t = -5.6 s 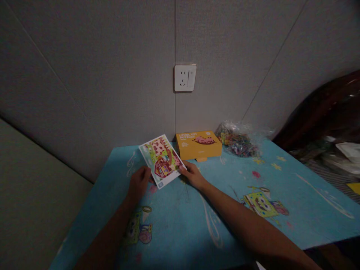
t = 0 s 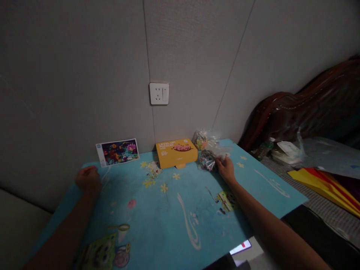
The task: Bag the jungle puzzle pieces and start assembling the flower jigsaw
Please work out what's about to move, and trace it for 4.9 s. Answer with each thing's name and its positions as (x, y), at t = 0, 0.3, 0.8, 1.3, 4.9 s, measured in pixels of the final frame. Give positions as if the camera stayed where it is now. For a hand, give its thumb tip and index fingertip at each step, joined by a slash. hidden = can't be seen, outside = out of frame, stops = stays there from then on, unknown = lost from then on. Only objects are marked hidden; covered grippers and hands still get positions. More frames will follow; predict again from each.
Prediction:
clear plastic puzzle bag: hidden (165, 191) (146, 195) (144, 195) hidden
left hand: (99, 167)/(99, 166) (151, 203)/(146, 182) (126, 180)/(137, 174) (118, 183)/(127, 175) (137, 212)/(142, 188)

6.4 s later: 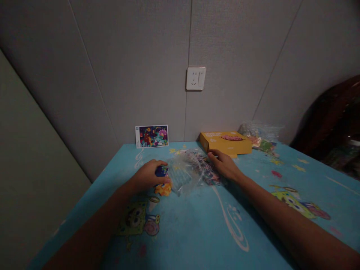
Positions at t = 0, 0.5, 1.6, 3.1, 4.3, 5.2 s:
clear plastic puzzle bag: (192, 170) (191, 171) (201, 167) stops
blue and yellow puzzle piece: hidden hidden (162, 183) (160, 166) hidden hidden
white, teal and purple puzzle piece: (163, 189) (163, 189) (163, 189) (163, 189) (168, 187) (177, 190)
left hand: (170, 179)/(167, 166) (165, 183)/(167, 172) (163, 175)/(163, 167) (163, 168)/(160, 170) (172, 195)/(168, 185) (173, 198)/(179, 181)
right hand: (209, 153)/(208, 151) (204, 159)/(207, 157) (220, 159)/(218, 159) stops

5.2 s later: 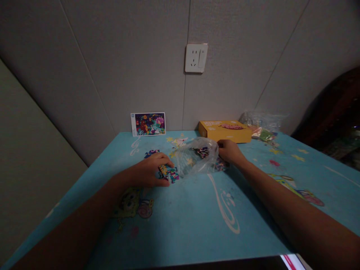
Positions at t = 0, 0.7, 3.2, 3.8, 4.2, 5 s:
clear plastic puzzle bag: (197, 156) (195, 157) (199, 162) (197, 161) (198, 162) (198, 164)
teal patterned puzzle piece: (167, 171) (158, 159) hidden hidden hidden hidden
left hand: (167, 184)/(174, 168) (162, 165)/(162, 158) unknown
right hand: (215, 147)/(214, 148) (216, 148)/(214, 148) (208, 142)/(208, 146) (209, 140)/(210, 144) (208, 141)/(210, 145) (206, 144)/(207, 148)

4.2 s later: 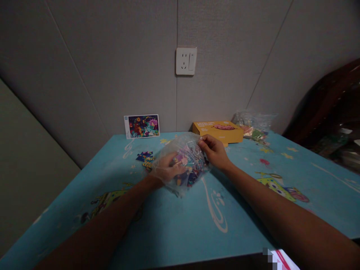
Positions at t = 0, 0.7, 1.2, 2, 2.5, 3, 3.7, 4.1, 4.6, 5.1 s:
clear plastic puzzle bag: (181, 163) (179, 165) (179, 163) (197, 146) (217, 132) (230, 123) (227, 132) stops
bunch of colorful puzzle pieces: hidden (189, 167) (190, 165) (179, 153) (168, 146) (168, 147) (153, 148) (165, 157) stops
right hand: (198, 142)/(200, 146) (195, 145)/(197, 149) (197, 142)/(198, 146) (213, 130)/(216, 135) unknown

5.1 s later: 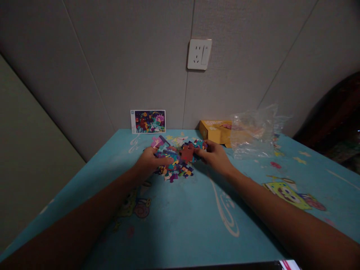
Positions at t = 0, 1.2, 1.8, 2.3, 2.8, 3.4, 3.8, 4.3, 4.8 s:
bunch of colorful puzzle pieces: (174, 156) (177, 168) (179, 167) (179, 174) (176, 165) stops
left hand: (174, 161)/(170, 153) (182, 179)/(185, 155) (180, 180)/(180, 142) (181, 193)/(188, 151) (181, 174)/(182, 156) (171, 156)/(169, 144) (175, 172)/(174, 150) (174, 171)/(174, 149) (169, 160)/(169, 148)
right hand: (194, 150)/(201, 152) (185, 168)/(181, 165) (183, 180)/(176, 163) (185, 186)/(173, 163) (183, 171)/(180, 157) (183, 171)/(185, 148) (183, 175)/(181, 149) (187, 180)/(177, 152) (189, 168)/(181, 151)

